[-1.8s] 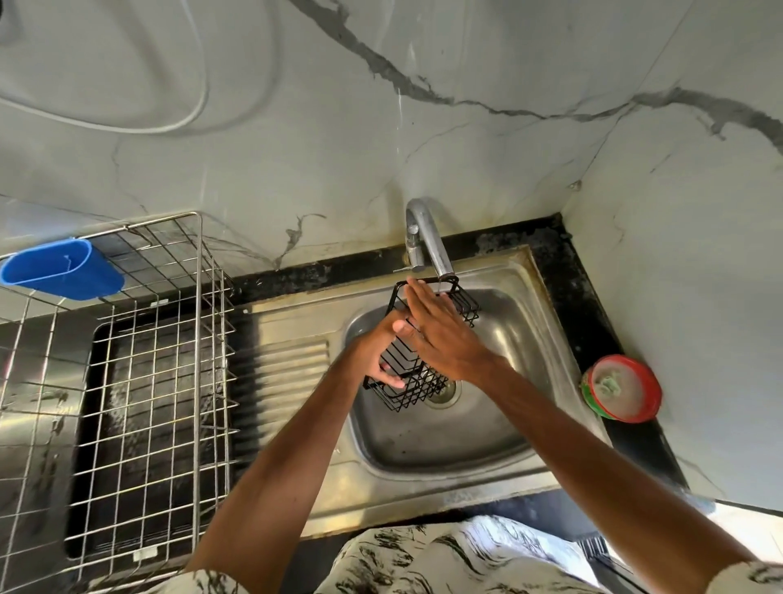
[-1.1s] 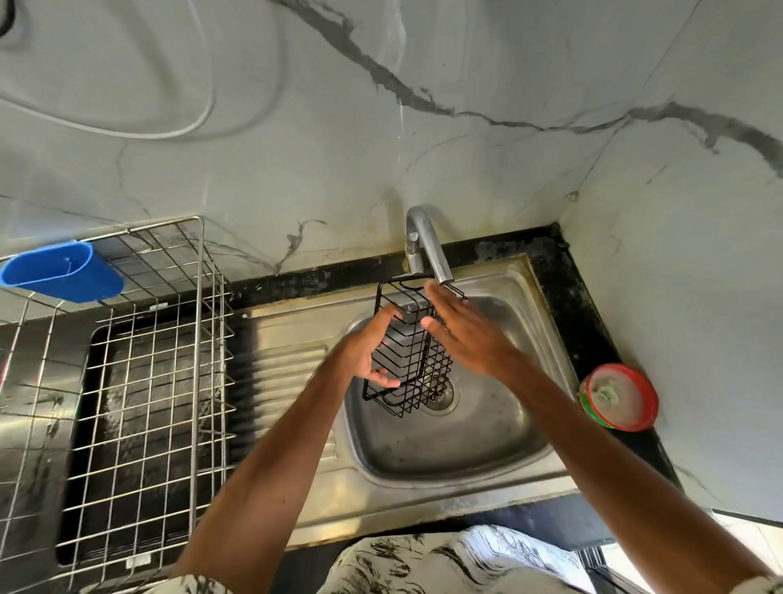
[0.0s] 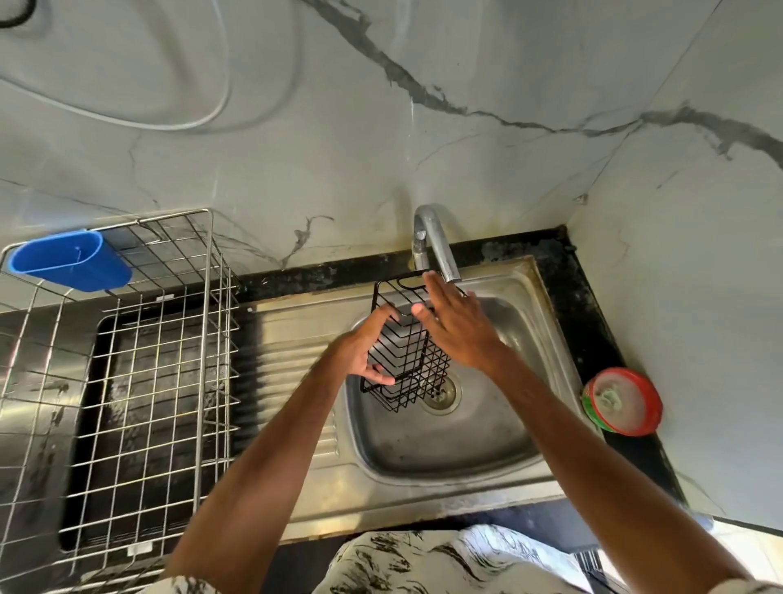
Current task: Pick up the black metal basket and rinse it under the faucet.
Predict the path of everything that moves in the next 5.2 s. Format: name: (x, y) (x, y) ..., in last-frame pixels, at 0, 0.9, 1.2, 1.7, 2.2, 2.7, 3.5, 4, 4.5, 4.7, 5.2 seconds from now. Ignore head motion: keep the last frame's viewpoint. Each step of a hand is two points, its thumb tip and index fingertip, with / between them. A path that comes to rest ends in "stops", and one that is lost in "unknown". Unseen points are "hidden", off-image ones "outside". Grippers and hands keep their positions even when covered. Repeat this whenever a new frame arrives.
black wire basket: (410, 342) (406, 340) (406, 340) (414, 335) (444, 325) (439, 329) (417, 322) (422, 330) (423, 323) (420, 324) (410, 323)
left hand: (400, 310)/(389, 330) (388, 323)/(384, 334) (383, 328)/(385, 338) (360, 333)/(359, 340) (430, 304)/(392, 301) (430, 296)/(401, 300) (411, 284)/(391, 304) (409, 292)/(396, 308) (402, 282)/(387, 301) (401, 284)/(401, 310) (387, 290)/(387, 311)
right hand: (416, 306)/(431, 273) (434, 296)/(443, 285) (441, 283)/(426, 301) (426, 305)/(430, 300) (427, 306)/(453, 279) (424, 307)/(441, 285) (440, 306)/(448, 285) (456, 295)/(451, 306) (406, 297)/(400, 270) (441, 296)/(440, 282) (462, 318)/(461, 290)

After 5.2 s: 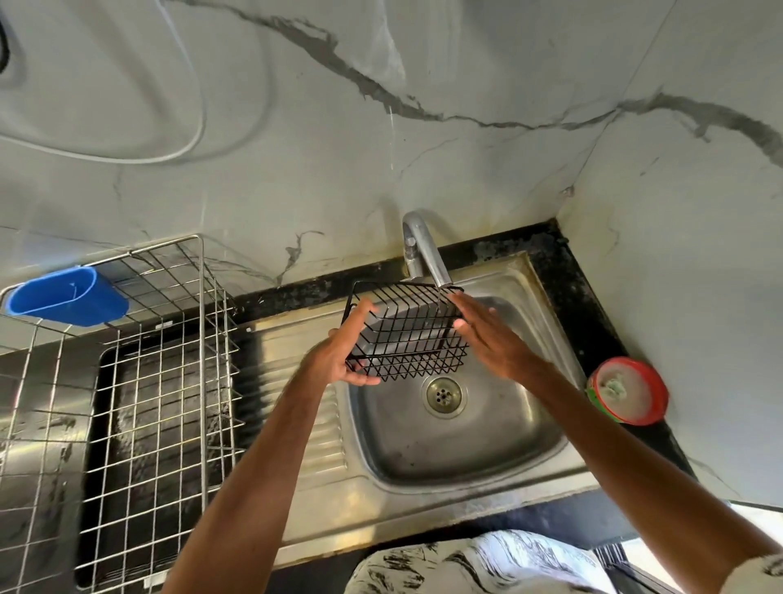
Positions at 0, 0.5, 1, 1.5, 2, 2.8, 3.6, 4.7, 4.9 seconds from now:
black wire basket: (406, 331) (405, 339) (403, 341) (392, 340) (399, 344) (424, 341) (425, 350) stops
left hand: (380, 299)/(382, 321) (379, 315)/(380, 333) (369, 322)/(372, 353) (349, 332)/(366, 363) (323, 349)/(329, 363) (436, 336)/(400, 344) (429, 340)/(402, 350) (411, 311)/(392, 344) (418, 314)/(392, 346)
right hand: (457, 321)/(454, 293) (427, 304)/(428, 287) (398, 294)/(398, 295) (435, 285)/(441, 304) (424, 283)/(440, 302) (422, 322)/(441, 285) (428, 296)/(428, 293) (407, 331)/(416, 284) (416, 326)/(429, 284)

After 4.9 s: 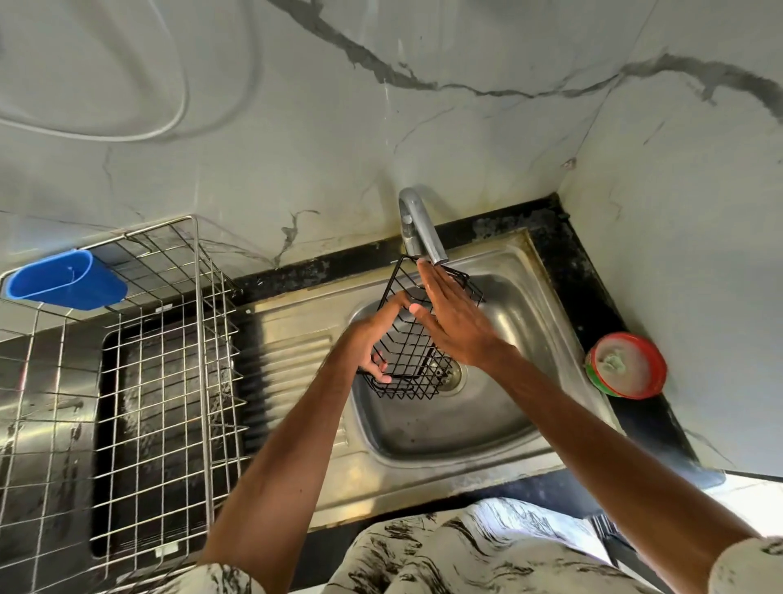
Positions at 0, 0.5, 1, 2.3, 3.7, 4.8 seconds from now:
black wire basket: (417, 329) (407, 330) (411, 328) (389, 310) (428, 350) (427, 352)
left hand: (415, 292)/(390, 325) (402, 301)/(383, 325) (404, 309)/(389, 335) (362, 318)/(381, 329) (386, 350)/(383, 317) (362, 368)/(372, 345)
right hand: (413, 304)/(425, 261) (423, 300)/(442, 270) (444, 264)/(440, 260) (425, 267)/(421, 264) (436, 311)/(439, 325) (464, 328)/(466, 321)

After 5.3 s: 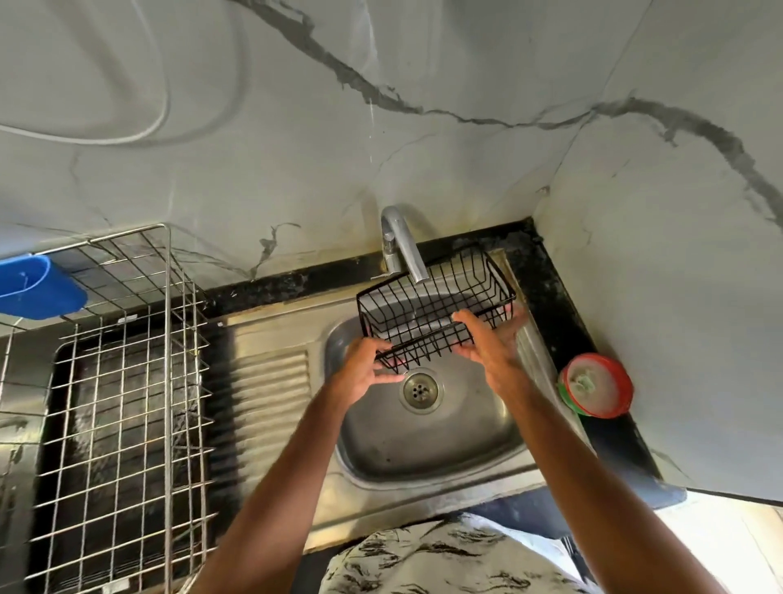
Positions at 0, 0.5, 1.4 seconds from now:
black wire basket: (437, 307) (455, 312) (455, 344)
left hand: (391, 350)/(390, 343) (399, 313)/(397, 323) (394, 306)/(400, 308)
right hand: (451, 317)/(508, 299) (452, 289)/(464, 263) (424, 293)/(423, 289)

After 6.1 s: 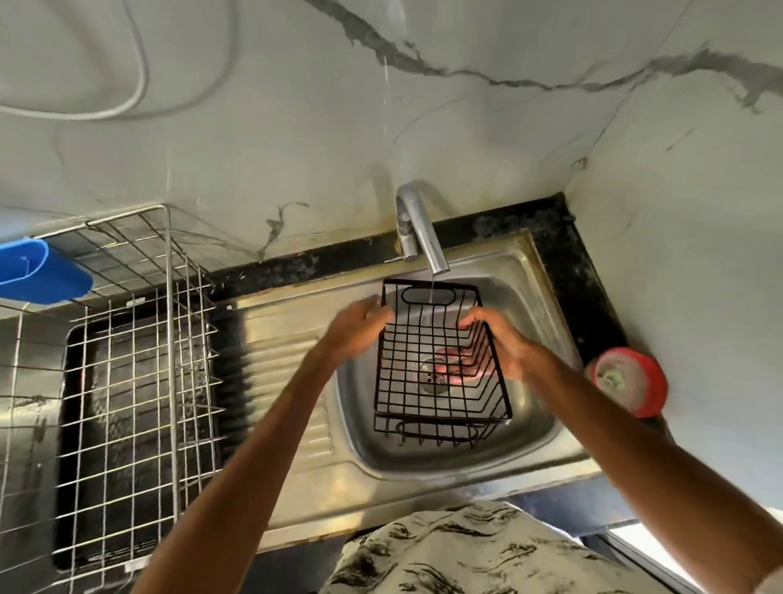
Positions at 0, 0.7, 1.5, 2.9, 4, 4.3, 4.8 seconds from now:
black wire basket: (438, 361) (451, 357) (433, 335) (404, 340) (405, 317) (406, 316) (416, 305)
left hand: (395, 310)/(388, 302) (409, 304)/(400, 305) (410, 303)/(406, 307) (394, 305)/(391, 312) (399, 295)/(363, 299) (408, 294)/(368, 296) (409, 283)/(376, 286)
right hand: (458, 327)/(452, 330) (459, 312)/(458, 322) (460, 290)/(458, 303) (427, 321)/(412, 298) (440, 346)/(407, 315) (431, 339)/(407, 304) (413, 293)/(395, 249)

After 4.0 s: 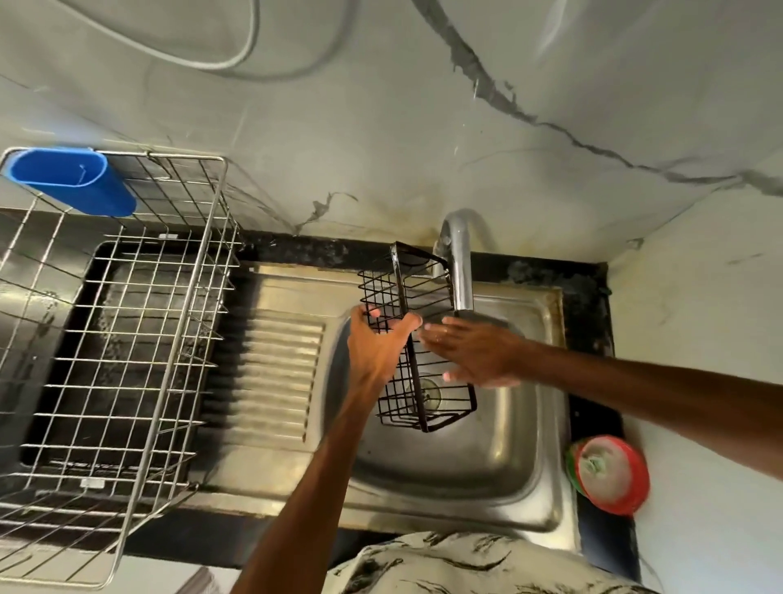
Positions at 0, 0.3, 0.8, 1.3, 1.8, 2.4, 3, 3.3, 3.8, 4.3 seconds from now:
black wire basket: (416, 339) (417, 339) (430, 332) (407, 302) (396, 304) (399, 326) (391, 321) (398, 311) stops
left hand: (418, 317)/(381, 308) (426, 319)/(387, 307) (432, 311)/(399, 302) (409, 311)/(373, 301) (419, 336)/(343, 317) (385, 278)/(356, 280) (385, 278)/(344, 254) (394, 278)/(363, 246) (395, 266)/(365, 243) (395, 269)/(369, 244)
right hand: (440, 378)/(418, 337) (434, 368)/(421, 325) (431, 319)/(428, 270) (438, 373)/(436, 355) (451, 343)/(436, 351) (449, 321)/(429, 344) (462, 340)/(431, 312) (472, 335)/(424, 307) (475, 331)/(431, 305) (491, 340)/(446, 311)

